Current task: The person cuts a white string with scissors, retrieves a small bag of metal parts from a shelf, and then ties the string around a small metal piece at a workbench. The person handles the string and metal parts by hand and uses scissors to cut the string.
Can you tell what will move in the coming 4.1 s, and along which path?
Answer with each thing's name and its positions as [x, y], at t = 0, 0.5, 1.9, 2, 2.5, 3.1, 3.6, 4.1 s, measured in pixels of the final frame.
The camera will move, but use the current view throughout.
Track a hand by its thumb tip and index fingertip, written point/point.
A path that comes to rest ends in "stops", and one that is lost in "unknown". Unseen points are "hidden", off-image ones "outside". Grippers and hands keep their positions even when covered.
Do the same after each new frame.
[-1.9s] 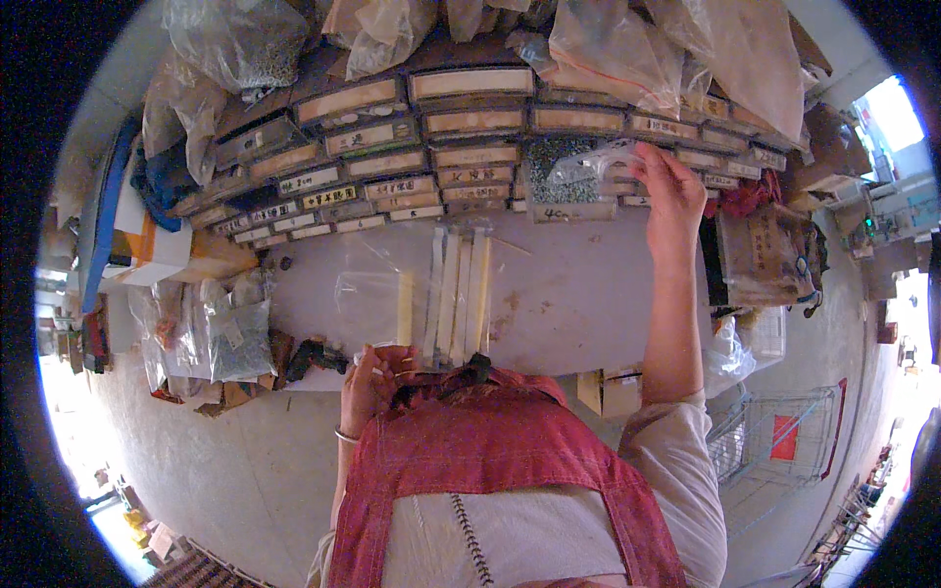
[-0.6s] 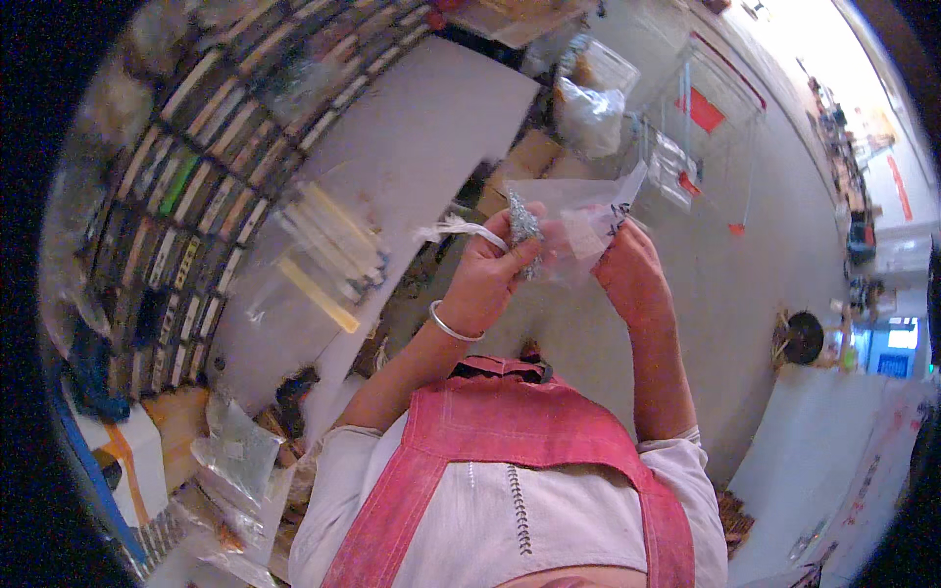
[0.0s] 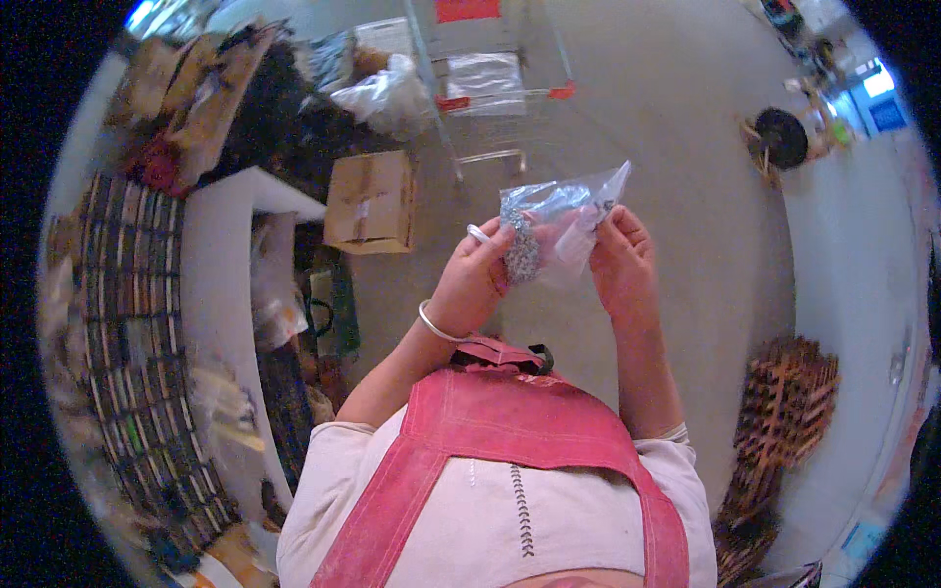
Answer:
small clear bag of metal parts: [559, 228] [678, 157] [650, 6] outside outside outside stops
bundle of white strings: [478, 234] [610, 130] outside outside outside outside outside outside
left hand: [511, 227]/[533, 216] [636, 140]/[647, 139] outside/[631, 0] outside outside outside outside outside
right hand: [601, 222]/[595, 219] [729, 178]/[725, 181] [683, 14]/[681, 17] [678, 3]/[676, 5] outside outside outside outside

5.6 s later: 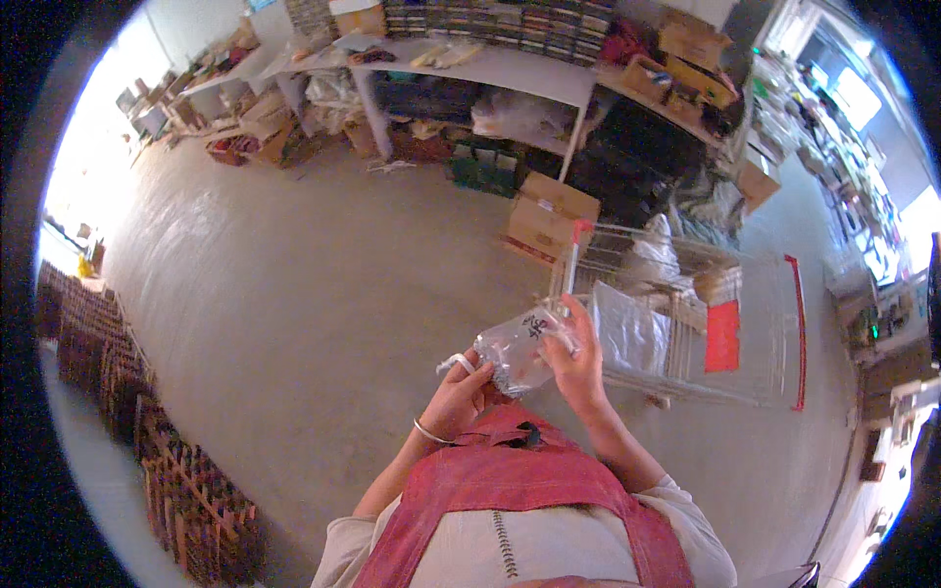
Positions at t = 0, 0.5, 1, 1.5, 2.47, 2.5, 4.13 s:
small clear bag of metal parts: [522, 347] [472, 209] [491, 104] [503, 7] hidden hidden hidden
bundle of white strings: [460, 362] [457, 205] [417, 140] [406, 93] [428, 57] [427, 54] [420, 396]
left hand: [489, 364]/[499, 345] [472, 208]/[482, 212] [427, 139]/[434, 143] [415, 95]/[418, 98] [433, 56]/[436, 62] [433, 53]/[436, 59] [421, 365]/[418, 363]
right hand: [547, 340]/[554, 308] [476, 225]/[475, 220] [491, 104]/[493, 106] [504, 9]/[508, 10] [507, 11]/outside [507, 10]/outside [417, 401]/[429, 400]

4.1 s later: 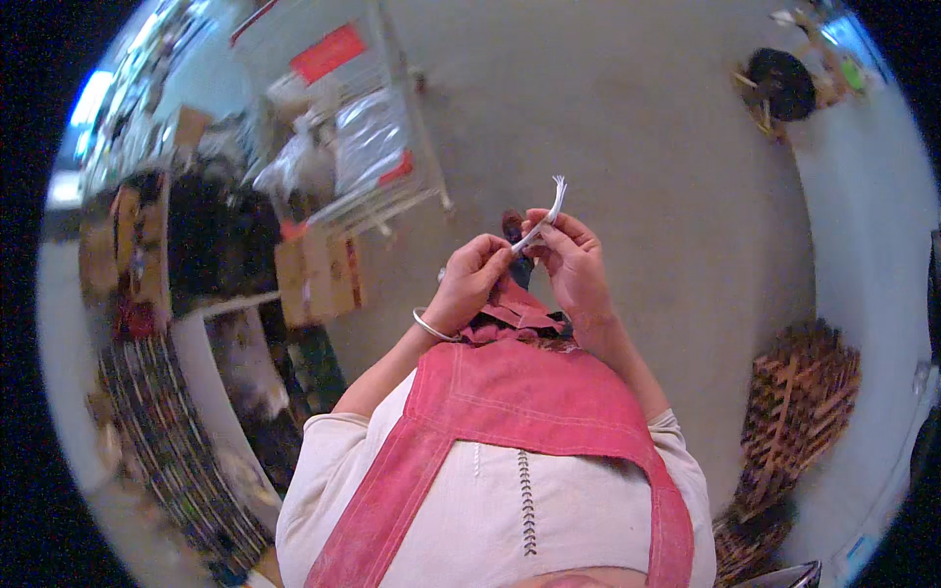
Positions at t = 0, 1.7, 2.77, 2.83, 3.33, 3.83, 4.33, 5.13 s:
bundle of white strings: [541, 223] outside outside outside outside outside outside hidden
left hand: [509, 250]/[512, 256] outside outside outside outside outside outside unknown
right hand: [548, 220]/[536, 209] outside outside outside outside outside outside outside

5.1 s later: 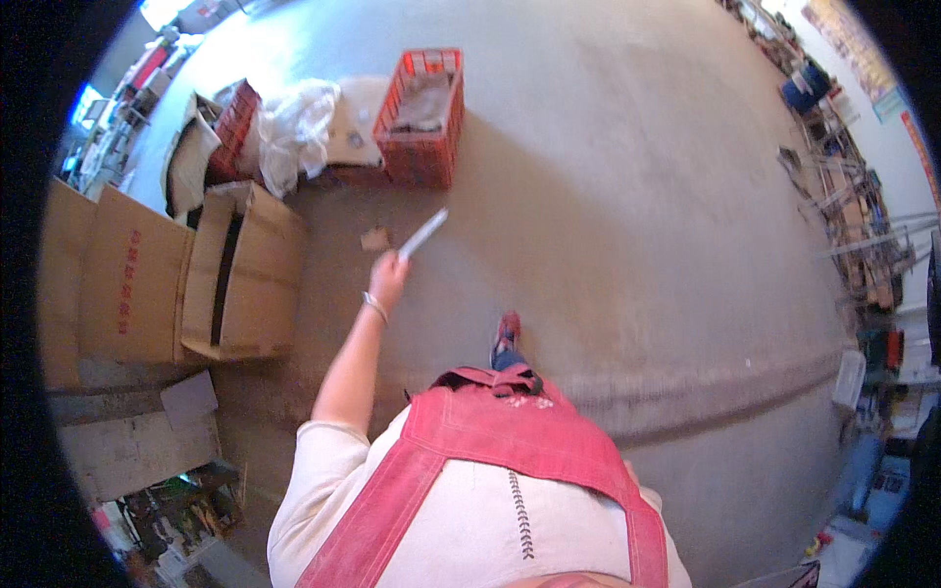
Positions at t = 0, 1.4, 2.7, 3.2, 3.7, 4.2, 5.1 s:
bundle of white strings: [419, 238] hidden hidden hidden hidden [146, 164] [108, 220]
left hand: [406, 261]/[401, 270] [417, 123]/[419, 133] [333, 66]/[337, 67] [230, 82]/[233, 83] [218, 115]/[222, 113] [147, 164]/[150, 162] [108, 220]/[110, 219]
right hand: [613, 447]/[612, 452] [556, 36]/[558, 39] outside outside [154, 42]/[153, 42] [122, 74]/[121, 80] [81, 142]/[82, 144]

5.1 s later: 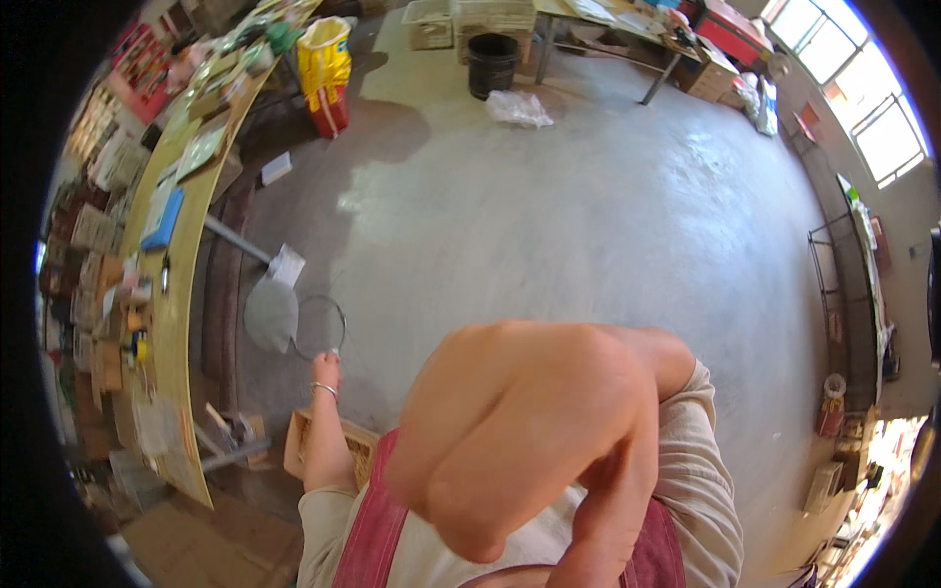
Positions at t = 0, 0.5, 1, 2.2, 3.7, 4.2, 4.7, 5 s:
bundle of white strings: [332, 353] hidden hidden outside outside outside outside outside
left hand: [333, 350]/[338, 359] [351, 327]/[354, 335] [343, 130]/[346, 136] outside outside outside outside outside
right hand: outside/[533, 514] outside [433, 6]/[438, 7] outside outside outside outside outside

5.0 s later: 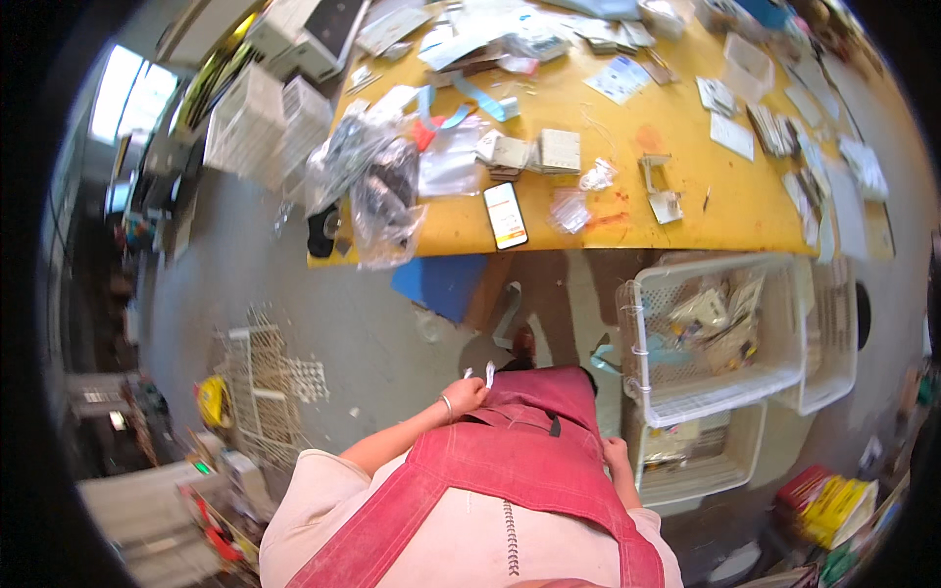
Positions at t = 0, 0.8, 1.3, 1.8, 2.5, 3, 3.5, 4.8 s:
bundle of white strings: [485, 376] [512, 341] [513, 335] [541, 318] [564, 310] [588, 350] [591, 360] [542, 311]
round black stool: [497, 469] [511, 482] [518, 479] hidden hidden hidden hidden hidden
left hand: [488, 390]/[483, 393] [504, 354]/[497, 347] [499, 346]/[495, 342] [534, 333]/[529, 332] [558, 322]/[556, 321] [580, 350]/[587, 358] [587, 370]/[589, 377] [547, 314]/[552, 322]
right hand: [598, 438]/[596, 444] [495, 470]/[509, 465] [498, 461]/[512, 455] [571, 404]/[570, 403] [619, 429]/[619, 429] [596, 387]/[594, 381] [594, 366]/[587, 362] [604, 147]/[611, 141]

